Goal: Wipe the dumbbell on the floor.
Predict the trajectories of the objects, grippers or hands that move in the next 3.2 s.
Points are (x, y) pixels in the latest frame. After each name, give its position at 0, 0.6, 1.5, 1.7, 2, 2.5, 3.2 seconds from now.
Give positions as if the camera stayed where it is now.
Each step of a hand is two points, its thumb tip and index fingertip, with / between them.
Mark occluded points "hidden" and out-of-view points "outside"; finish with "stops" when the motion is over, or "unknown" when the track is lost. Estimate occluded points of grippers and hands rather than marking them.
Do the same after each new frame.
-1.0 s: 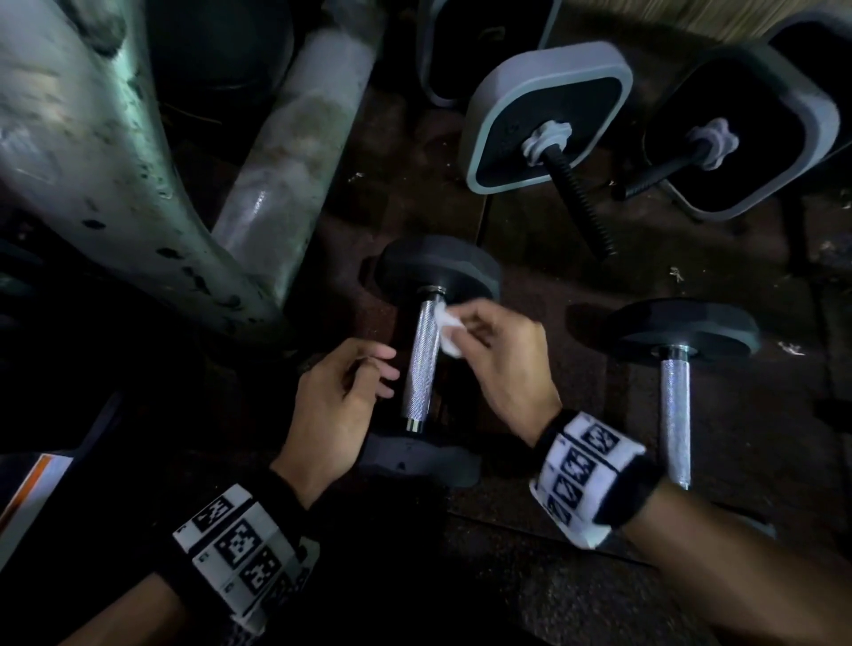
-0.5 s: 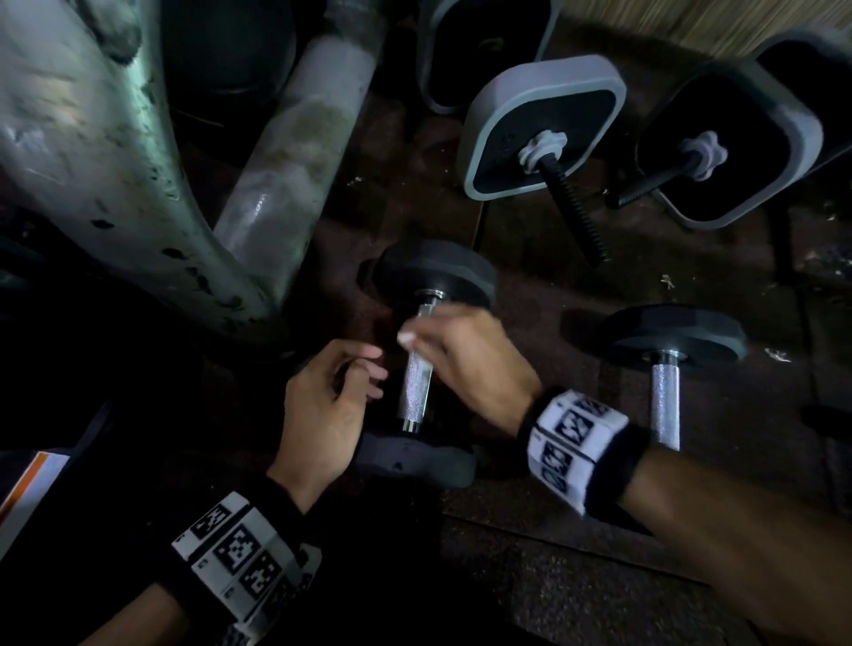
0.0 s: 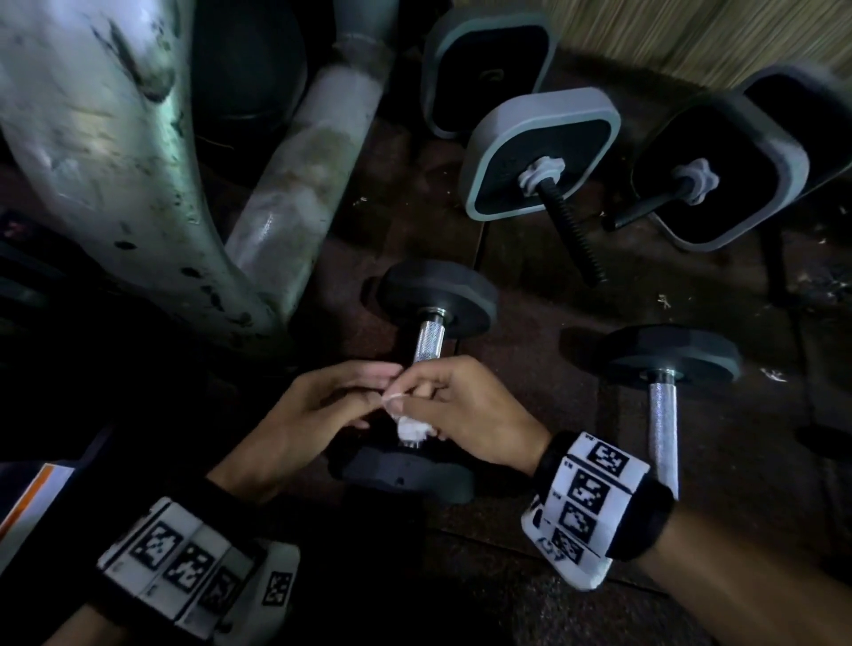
small white wipe: (409, 420) (408, 344) (409, 336) (413, 365) (417, 361) (406, 413) (415, 342)
left hand: (379, 392)/(392, 367) (416, 341)/(406, 361) (407, 345)/(418, 347) (404, 356)/(414, 371) (407, 362)/(423, 369) (413, 412)/(407, 411) (407, 349)/(415, 346)
right hand: (391, 406)/(389, 407) (452, 375)/(426, 383) (454, 380)/(429, 394) (455, 379)/(430, 396) (459, 383)/(432, 398) stops

